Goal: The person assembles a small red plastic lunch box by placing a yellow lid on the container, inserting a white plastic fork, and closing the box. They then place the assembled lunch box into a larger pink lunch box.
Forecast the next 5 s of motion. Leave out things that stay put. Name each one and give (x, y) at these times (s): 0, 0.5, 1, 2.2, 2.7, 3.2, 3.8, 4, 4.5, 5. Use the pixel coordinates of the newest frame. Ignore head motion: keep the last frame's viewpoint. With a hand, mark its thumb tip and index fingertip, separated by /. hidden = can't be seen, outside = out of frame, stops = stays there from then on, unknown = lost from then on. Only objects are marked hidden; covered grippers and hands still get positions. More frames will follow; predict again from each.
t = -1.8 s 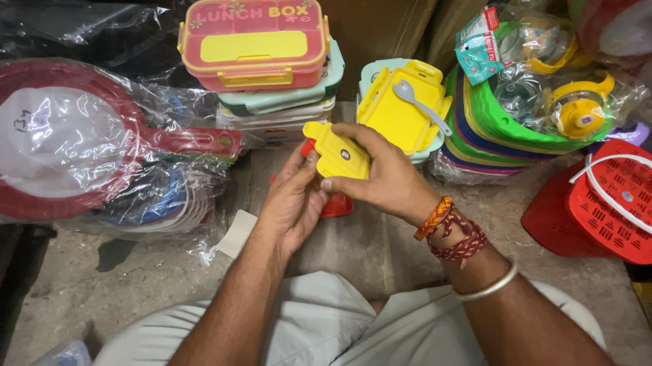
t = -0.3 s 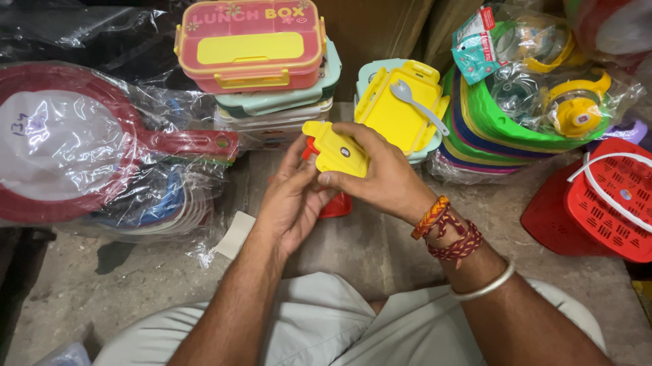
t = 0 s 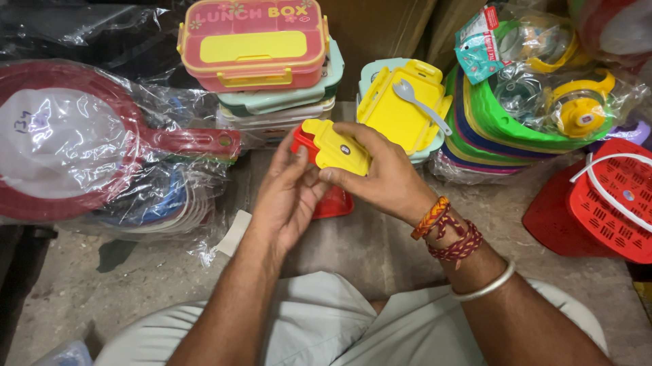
small yellow lid: (339, 148) (337, 149) (336, 149) (341, 154) (338, 149) (327, 131) (324, 127) (325, 128) (317, 150) (290, 184)
small red container: (304, 143) (304, 146) (306, 147) (323, 154) (318, 152) (328, 150) (326, 146) (327, 147) (326, 165) hidden
left hand: (302, 151)/(303, 127) (307, 152)/(309, 128) (314, 163)/(309, 130) (311, 152)/(318, 133) (305, 148)/(320, 132) (294, 146)/(299, 131) (311, 156)/(292, 135) (316, 157)/(294, 136) (316, 163)/(314, 165) (306, 195)/(272, 181)
right hand: (328, 175)/(338, 125) (327, 179)/(334, 126) (331, 166)/(334, 128) (335, 178)/(344, 135) (331, 174)/(336, 130) (341, 165)/(350, 121) (344, 153)/(347, 126) (349, 152)/(352, 127) (344, 162)/(337, 131) (394, 125)/(387, 113)

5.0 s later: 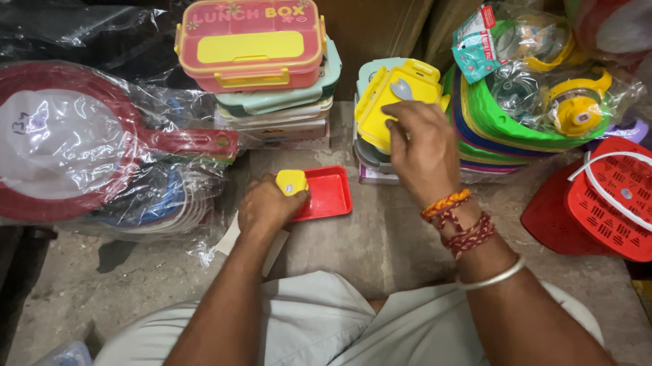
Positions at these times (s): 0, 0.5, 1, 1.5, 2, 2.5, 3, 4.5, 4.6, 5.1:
small yellow lid: (290, 184) (291, 192) (296, 198) (293, 187) (291, 186) (296, 192) (297, 190) (303, 191) (310, 197) (302, 206)
white plastic fork: (404, 94) (409, 95) (408, 98) (403, 100) (309, 152) (313, 184) (319, 173) (307, 165) (308, 167) (304, 188)
left hand: (307, 195)/(272, 181) (308, 195)/(273, 182) (291, 219)/(293, 182) (284, 202)/(282, 170) (304, 204)/(274, 165) (311, 211)/(278, 180) (307, 214)/(280, 172) (306, 210)/(292, 174) (308, 209)/(309, 176) (287, 197)/(282, 185)
right hand: (394, 125)/(387, 113) (411, 133)/(411, 116) (422, 130)/(418, 110) (427, 128)/(416, 112) (340, 173)/(331, 155) (350, 190)/(334, 184) (341, 192)/(335, 184) (338, 188)/(334, 182) (337, 189)/(336, 186) (338, 200)/(325, 190)

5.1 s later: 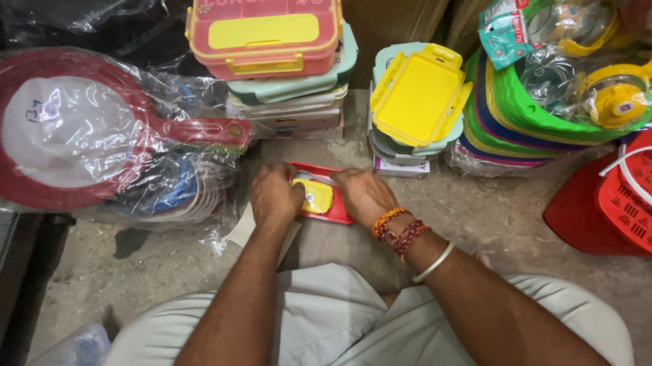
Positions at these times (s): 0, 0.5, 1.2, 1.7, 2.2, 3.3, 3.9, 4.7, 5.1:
red lunch box base: (326, 193) (329, 195) (346, 213) (346, 213) (346, 213) hidden hidden hidden hidden
yellow Spider-Man lid: (421, 96) (421, 96) (415, 85) (333, 144) (317, 184) (321, 190) (322, 189) (321, 189) (326, 191)
left hand: (297, 187)/(292, 175) (329, 202)/(298, 164) (301, 156)/(281, 147) (272, 145)/(289, 152) (280, 177)/(265, 164) (285, 186)/(276, 176) (286, 186)/(277, 183) (284, 185)/(269, 163) (298, 187)/(275, 190)
right hand: (350, 191)/(336, 180) (348, 160)/(339, 151) (400, 120)/(402, 111) (372, 124)/(367, 114) (356, 184)/(360, 172) (358, 192)/(366, 174) (353, 197)/(366, 183) (345, 213)/(357, 181) (358, 193)/(369, 180)

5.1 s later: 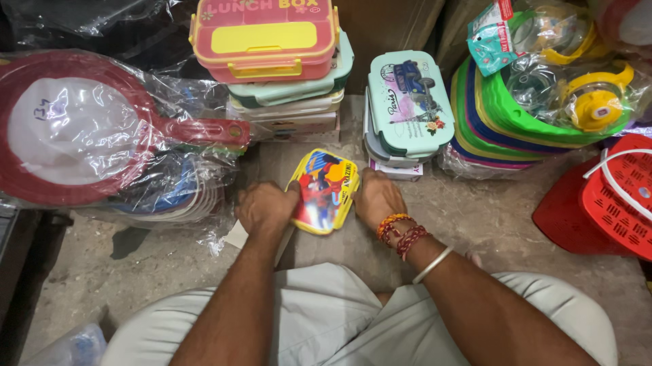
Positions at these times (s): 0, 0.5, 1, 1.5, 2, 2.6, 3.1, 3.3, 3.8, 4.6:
yellow Spider-Man lid: (323, 191) (321, 192) (321, 189) (322, 190) (320, 190) (333, 158) (390, 101) (415, 87) (423, 94) (423, 94)
left hand: (296, 187)/(273, 191) (302, 190)/(291, 194) (301, 189)/(289, 184) (302, 189)/(295, 187) (305, 189)/(297, 189) (311, 158)/(314, 161) (342, 159)/(352, 137) (316, 139)/(325, 127) (277, 132)/(278, 125) (274, 140)/(291, 144)
right hand: (354, 194)/(365, 181) (347, 194)/(353, 175) (343, 196)/(346, 175) (342, 194)/(345, 172) (334, 202)/(339, 174) (323, 191)/(348, 138) (369, 147)/(407, 85) (381, 127)/(414, 70) (311, 92)/(294, 4) (315, 62)/(297, 22)

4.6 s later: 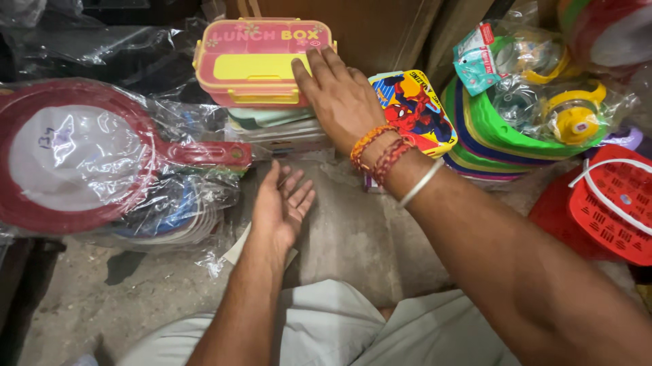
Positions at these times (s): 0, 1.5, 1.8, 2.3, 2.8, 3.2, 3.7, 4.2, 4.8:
pink lunch box: (265, 62) (316, 150) (319, 156) (314, 193) (320, 196) (324, 195) (321, 194) (319, 194) (319, 205)
left hand: (274, 163)/(290, 166) (254, 163)/(299, 147) (286, 170)/(295, 149) (292, 198)/(302, 194) (294, 191)/(269, 180) (297, 165)/(249, 137) (279, 150)/(253, 123) (298, 197)/(273, 182) (283, 202)/(278, 200)
right hand: (314, 92)/(297, 56) (343, 218)/(330, 196) (346, 216)/(334, 199) (357, 230)/(339, 210) (363, 218)/(355, 205) (365, 218)/(356, 205) (365, 217)/(357, 203) (367, 219)/(354, 204) (350, 222)/(347, 191)

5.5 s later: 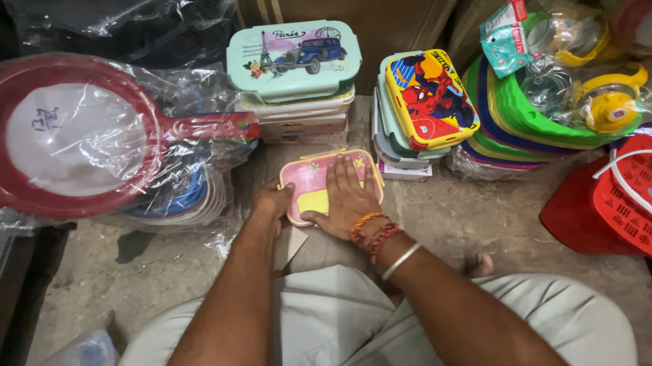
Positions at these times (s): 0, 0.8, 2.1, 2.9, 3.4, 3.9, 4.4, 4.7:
pink lunch box: (331, 187) (334, 187) (325, 161) (343, 173) (342, 172) (324, 177) (330, 175) (330, 177)
left hand: (292, 185)/(292, 179) (286, 182)/(291, 181) (259, 137)/(282, 139) (271, 138)/(286, 153) (269, 142)/(295, 154) (258, 148)/(284, 155) stops
right hand: (307, 216)/(332, 167) (298, 208)/(313, 164) (340, 189)/(381, 131) (283, 234)/(287, 161) (286, 221)/(298, 152) (352, 227)/(364, 157) (358, 211)/(365, 159) (318, 260)/(312, 202)

